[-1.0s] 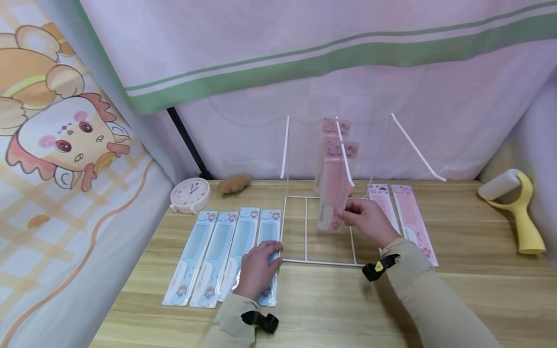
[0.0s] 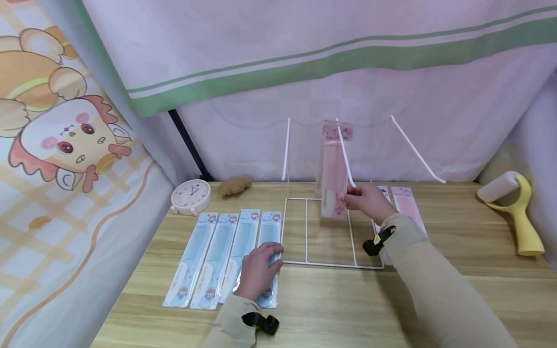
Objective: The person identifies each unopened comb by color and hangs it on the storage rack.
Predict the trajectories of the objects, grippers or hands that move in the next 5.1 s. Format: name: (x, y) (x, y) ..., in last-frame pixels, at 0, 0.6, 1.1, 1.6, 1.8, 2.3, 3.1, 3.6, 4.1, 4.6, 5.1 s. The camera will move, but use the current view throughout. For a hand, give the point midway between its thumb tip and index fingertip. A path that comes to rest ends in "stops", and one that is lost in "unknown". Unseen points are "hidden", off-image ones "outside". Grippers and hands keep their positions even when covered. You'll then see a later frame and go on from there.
packaged pink fine-tooth comb: (336, 175) (336, 172) (333, 162) stops
packaged pink fine-tooth comb: (411, 215) (411, 215) (411, 215) (411, 215) (411, 215) (411, 215) (411, 215) (411, 215) (411, 215) (411, 215) (416, 230)
right hand: (335, 196) (338, 192) (343, 193) (354, 202) (361, 204) (371, 210) (383, 221) (389, 224) (397, 224) (408, 227) (412, 243)

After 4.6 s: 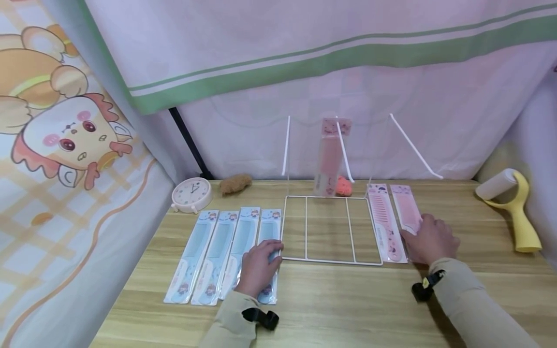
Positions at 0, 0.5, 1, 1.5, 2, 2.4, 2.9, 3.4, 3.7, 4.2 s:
packaged pink fine-tooth comb: (410, 216) (413, 221) (418, 228) (415, 217) (401, 214) (388, 212) (387, 209) (383, 209) (381, 210) (381, 215)
right hand: (407, 224) (411, 240) (422, 227) (419, 218) (407, 218) (390, 219) (385, 218) (377, 224) (374, 227) (371, 232)

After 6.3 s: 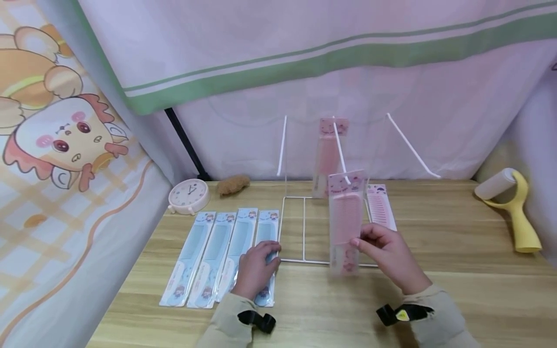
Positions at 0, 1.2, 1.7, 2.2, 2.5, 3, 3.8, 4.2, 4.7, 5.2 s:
packaged pink fine-tooth comb: (346, 223) (340, 205) (338, 197) (336, 189) (335, 186) (335, 182) (333, 177) (334, 172) (334, 169) (336, 167)
right hand: (347, 236) (341, 216) (338, 208) (336, 200) (336, 196) (335, 192) (334, 187) (336, 184) (335, 179) (339, 178)

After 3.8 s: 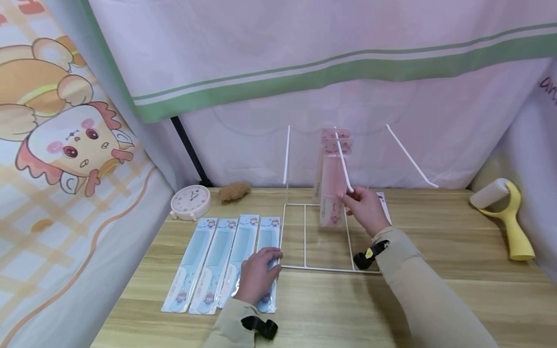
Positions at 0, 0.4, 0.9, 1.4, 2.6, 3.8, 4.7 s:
packaged pink fine-tooth comb: (333, 184) (334, 179) (334, 176) (336, 174) (330, 169) stops
packaged pink wide-tooth comb: (383, 202) (383, 202) (383, 202) (383, 202) (383, 202) (383, 202) (386, 234)
right hand: (335, 194) (337, 191) (336, 186) (339, 185) (350, 202) (373, 221) (384, 236)

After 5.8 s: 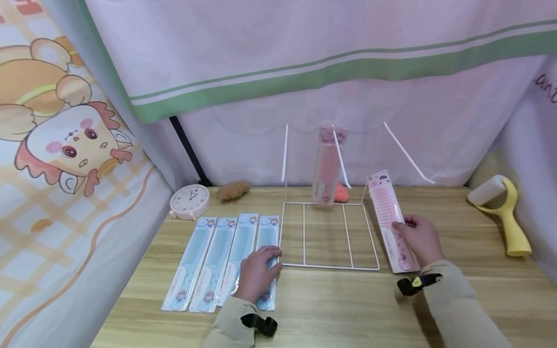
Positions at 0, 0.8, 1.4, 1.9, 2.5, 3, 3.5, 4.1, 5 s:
packaged pink wide-tooth comb: (391, 221) (388, 220) (375, 218) (370, 219) (368, 224) (357, 232) (353, 235) (346, 231) (344, 222)
right hand: (392, 220) (389, 223) (376, 227) (370, 230) (367, 239) (359, 243) (353, 244) (345, 242) (343, 231)

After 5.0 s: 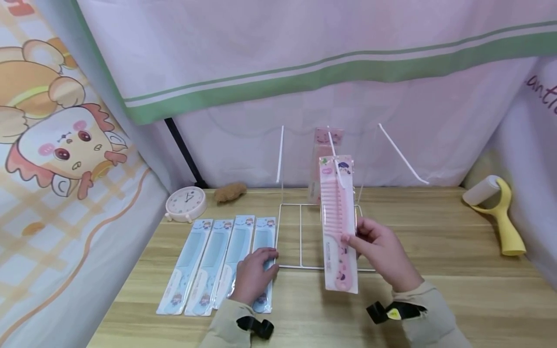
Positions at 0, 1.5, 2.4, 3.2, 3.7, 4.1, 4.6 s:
packaged pink wide-tooth comb: (339, 222) (328, 199) (325, 191) (326, 181) (326, 172) stops
right hand: (339, 232) (328, 199) (324, 192) (326, 191) (327, 188) (331, 191) (338, 199)

